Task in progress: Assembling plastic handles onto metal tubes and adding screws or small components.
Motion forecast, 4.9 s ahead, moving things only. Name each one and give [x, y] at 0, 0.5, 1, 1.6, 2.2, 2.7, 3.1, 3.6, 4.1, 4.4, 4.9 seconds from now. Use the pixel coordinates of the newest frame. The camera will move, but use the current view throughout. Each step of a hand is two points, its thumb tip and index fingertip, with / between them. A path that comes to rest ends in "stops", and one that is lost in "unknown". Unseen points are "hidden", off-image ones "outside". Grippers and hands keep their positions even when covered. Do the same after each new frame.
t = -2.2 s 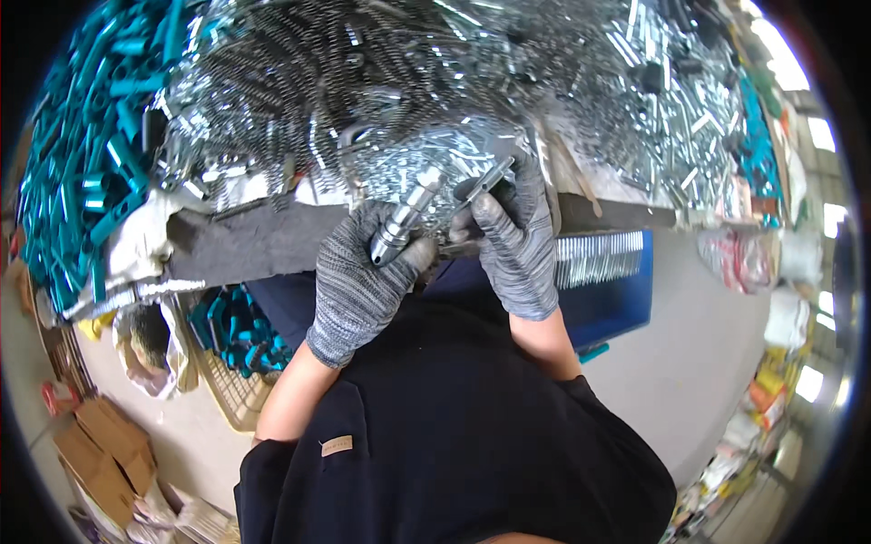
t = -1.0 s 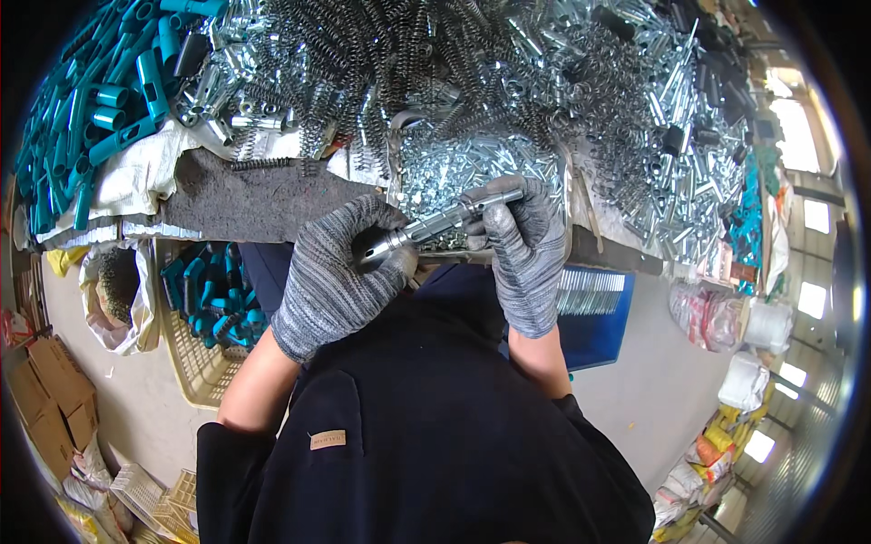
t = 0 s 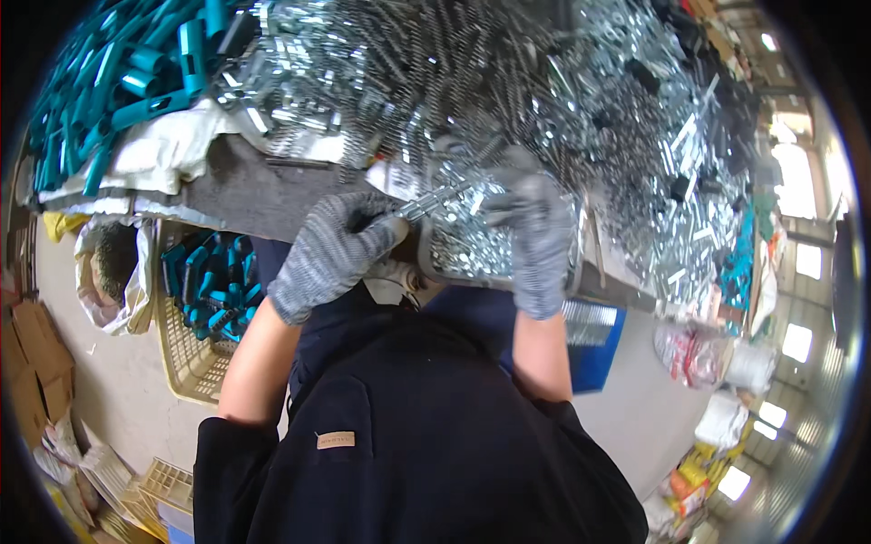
thick steel tube: [412, 211] [394, 184] [399, 183] [467, 252] hidden hidden hidden hidden hidden [514, 247] [518, 317]
teal slotted plastic sleeve: [192, 57] [192, 57] [238, 56] [547, 245] [526, 280] [469, 223] [462, 215] [496, 222] [548, 231] [588, 230] [539, 236]
left hand: [401, 225]/[399, 223] [389, 203]/[384, 200] [386, 199]/[385, 195] [445, 265]/[435, 256] [468, 264]/[462, 271] [455, 255]/[438, 228] [448, 243]/[435, 220] [471, 250]/[456, 203] [518, 266]/[498, 229] [488, 219]/[479, 206] [519, 239]/[513, 226]
right hand: [522, 178]/[503, 163] [235, 89]/[220, 55] [234, 106]/[249, 43] [575, 238]/[567, 230] [565, 263]/[534, 257] [514, 235]/[511, 214] [503, 234]/[504, 221] [497, 243]/[499, 228] [556, 248]/[519, 204] [605, 235]/[577, 207] [550, 243]/[515, 230]

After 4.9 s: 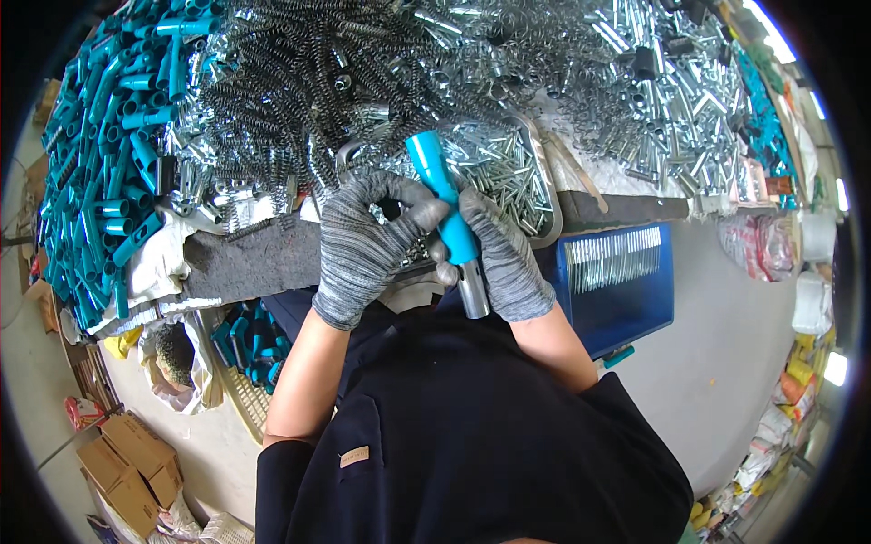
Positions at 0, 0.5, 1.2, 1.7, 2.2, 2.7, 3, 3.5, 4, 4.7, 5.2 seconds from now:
thick steel tube: [472, 290] [480, 290] [489, 289] [478, 307] [510, 251] [511, 258] [533, 270] [503, 303] [502, 331] [506, 280] hidden
teal slotted plastic sleeve: [442, 197] [434, 195] [450, 199] [447, 202] [549, 147] [517, 170] [525, 178] [440, 220] [451, 291] [488, 225] [462, 248]
black grip sleeve: hidden hidden hidden outside outside outside [504, 73] [409, 136] [420, 264] [492, 169] [427, 197]
left hand: [432, 209]/[422, 199] [423, 199]/[412, 195] [423, 210]/[418, 202] [430, 211]/[433, 202] [524, 223]/[523, 259] outside [445, 71]/[445, 67] [357, 130]/[368, 107] [430, 250]/[420, 218] [376, 31]/[374, 24] [382, 127]/[367, 109]
right hand: [473, 195]/[438, 199] [441, 209]/[426, 190] [477, 180]/[425, 187] [494, 182]/[402, 196] [578, 149]/[526, 140] [543, 167]/[489, 168] [551, 181]/[495, 184] [475, 224]/[434, 237] [446, 264]/[416, 282] [490, 182]/[467, 184] [447, 224]/[438, 207]

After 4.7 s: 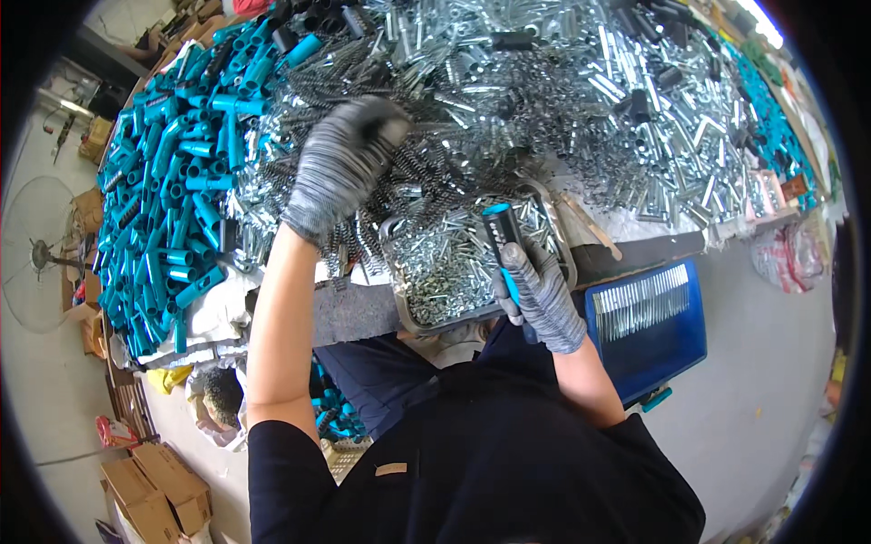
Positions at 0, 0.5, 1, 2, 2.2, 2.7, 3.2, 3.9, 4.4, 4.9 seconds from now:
thick steel tube: [528, 329] hidden hidden hidden hidden hidden hidden [500, 393] [528, 358] [522, 355]
teal slotted plastic sleeve: [510, 283] [488, 303] [465, 295] hidden hidden hidden hidden [475, 354] [508, 314] [492, 316]
black grip sleeve: [502, 237] [452, 263] [423, 255] [432, 284] [438, 293] [453, 293] [442, 299] [439, 323] [478, 277] [456, 279]
teal and black pistol-grip handle: hidden hidden hidden [343, 194] [345, 201] [354, 199] [367, 238] [335, 213] [417, 186] [396, 209]
left hand: [407, 125]/[404, 117] [417, 208]/[405, 191] [241, 88]/[227, 85] [326, 227]/[323, 167] [330, 239]/[328, 172] [334, 246]/[328, 162] [368, 261]/[357, 209] [220, 191]/[300, 164] [332, 144]/[394, 142] [347, 153]/[406, 149]
right hand: [508, 246]/[493, 248] [472, 283]/[469, 269] [458, 269]/[446, 265] [447, 302]/[445, 287] [443, 314]/[441, 297] [451, 317]/[453, 291] [436, 322]/[446, 296] [492, 297]/[425, 354] [501, 275]/[465, 297] [482, 275]/[458, 299]

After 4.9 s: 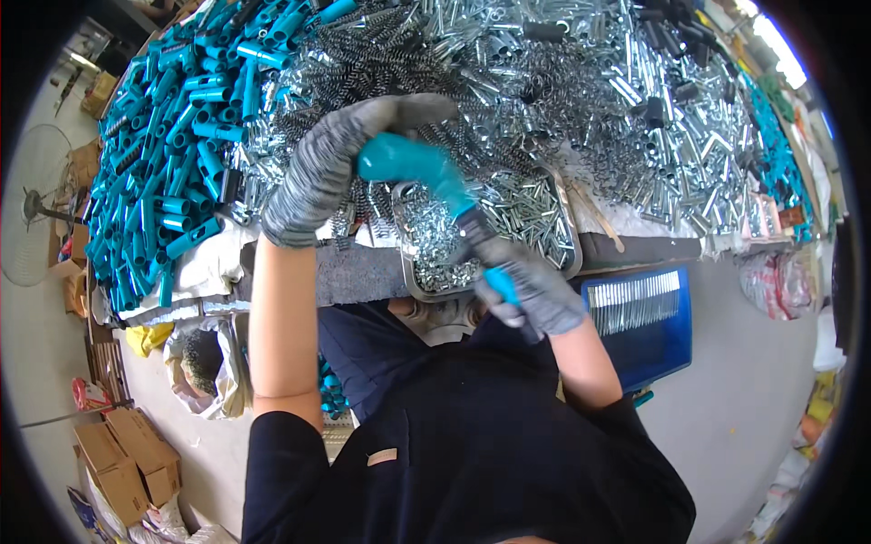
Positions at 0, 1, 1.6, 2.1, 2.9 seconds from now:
thick steel tube: [528, 326] [468, 348] [469, 260] [476, 242] [487, 257]
teal slotted plastic sleeve: [501, 284] [461, 302] [532, 262] [535, 250] [547, 256]
black grip sleeve: [479, 234] [454, 266] [582, 269] [584, 259] [596, 255]
teal and black pistol-grip handle: [419, 163] [439, 141] [628, 271] [622, 261] [633, 249]
steel nozzle fitting: hidden hidden hidden [393, 214] [432, 259]
left hand: [385, 96]/[437, 107] [454, 149]/[476, 104] [269, 156]/[251, 171] [369, 204]/[369, 200] [434, 268]/[432, 248]
right hand: [496, 241]/[465, 266] [436, 318]/[416, 304] [497, 264]/[476, 240] [482, 251]/[476, 223] [495, 263]/[484, 236]

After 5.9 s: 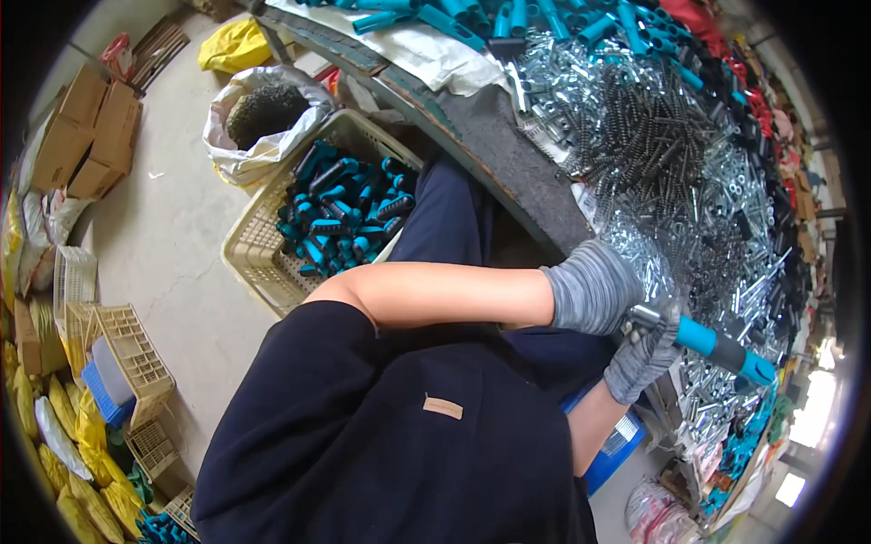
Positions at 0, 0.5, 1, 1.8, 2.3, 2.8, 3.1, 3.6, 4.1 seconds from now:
thick steel tube: [648, 318] [627, 333] [621, 334] [514, 306] hidden hidden hidden hidden hidden
teal slotted plastic sleeve: [695, 336] [677, 335] [670, 343] [529, 330] hidden hidden hidden hidden hidden
black grip sleeve: [728, 354] [713, 337] [705, 351] [564, 357] hidden hidden hidden hidden hidden
teal and black pistol-grip handle: [758, 370] [744, 338] [737, 359] [594, 410] [533, 315] [505, 290] hidden hidden hidden
left hand: [625, 322]/[606, 312] [618, 361]/[588, 369] [597, 347]/[597, 325] [509, 315]/[507, 305] [503, 281]/[502, 268] [507, 272]/[512, 257] [512, 321]/[522, 309] [510, 279]/[514, 272] [543, 337]/[539, 330]
right hand: [670, 313]/[659, 312] [660, 324]/[645, 314] [659, 327]/[644, 321] [611, 403]/[607, 369] [527, 318]/[535, 315] [502, 299]/[515, 291] [528, 304]/[534, 291] [493, 302]/[506, 284] [513, 309]/[521, 299]

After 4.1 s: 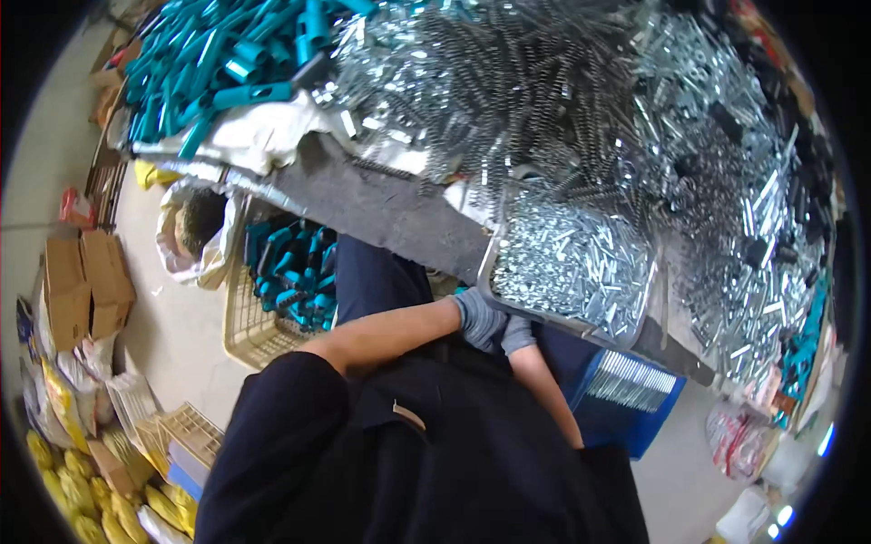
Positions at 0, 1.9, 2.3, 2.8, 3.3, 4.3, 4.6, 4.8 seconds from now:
short steel tube: hidden hidden hidden hidden [517, 213] [476, 198] [504, 255] [519, 302]
thin steel rod: hidden hidden hidden hidden hidden [640, 177] [585, 269] hidden
left hand: [509, 336]/[509, 325] [301, 251]/[301, 247] [276, 232]/[266, 223] [411, 221]/[402, 200] [516, 242]/[523, 209] [467, 222]/[466, 193] [508, 270]/[504, 229] [534, 284]/[543, 248]
right hand: [494, 293]/[501, 278] [532, 356]/[499, 350] [677, 231]/[687, 232] [670, 221]/[677, 233] [526, 288]/[555, 256] [734, 168]/[707, 161] [608, 262]/[604, 251] [561, 281]/[564, 271]

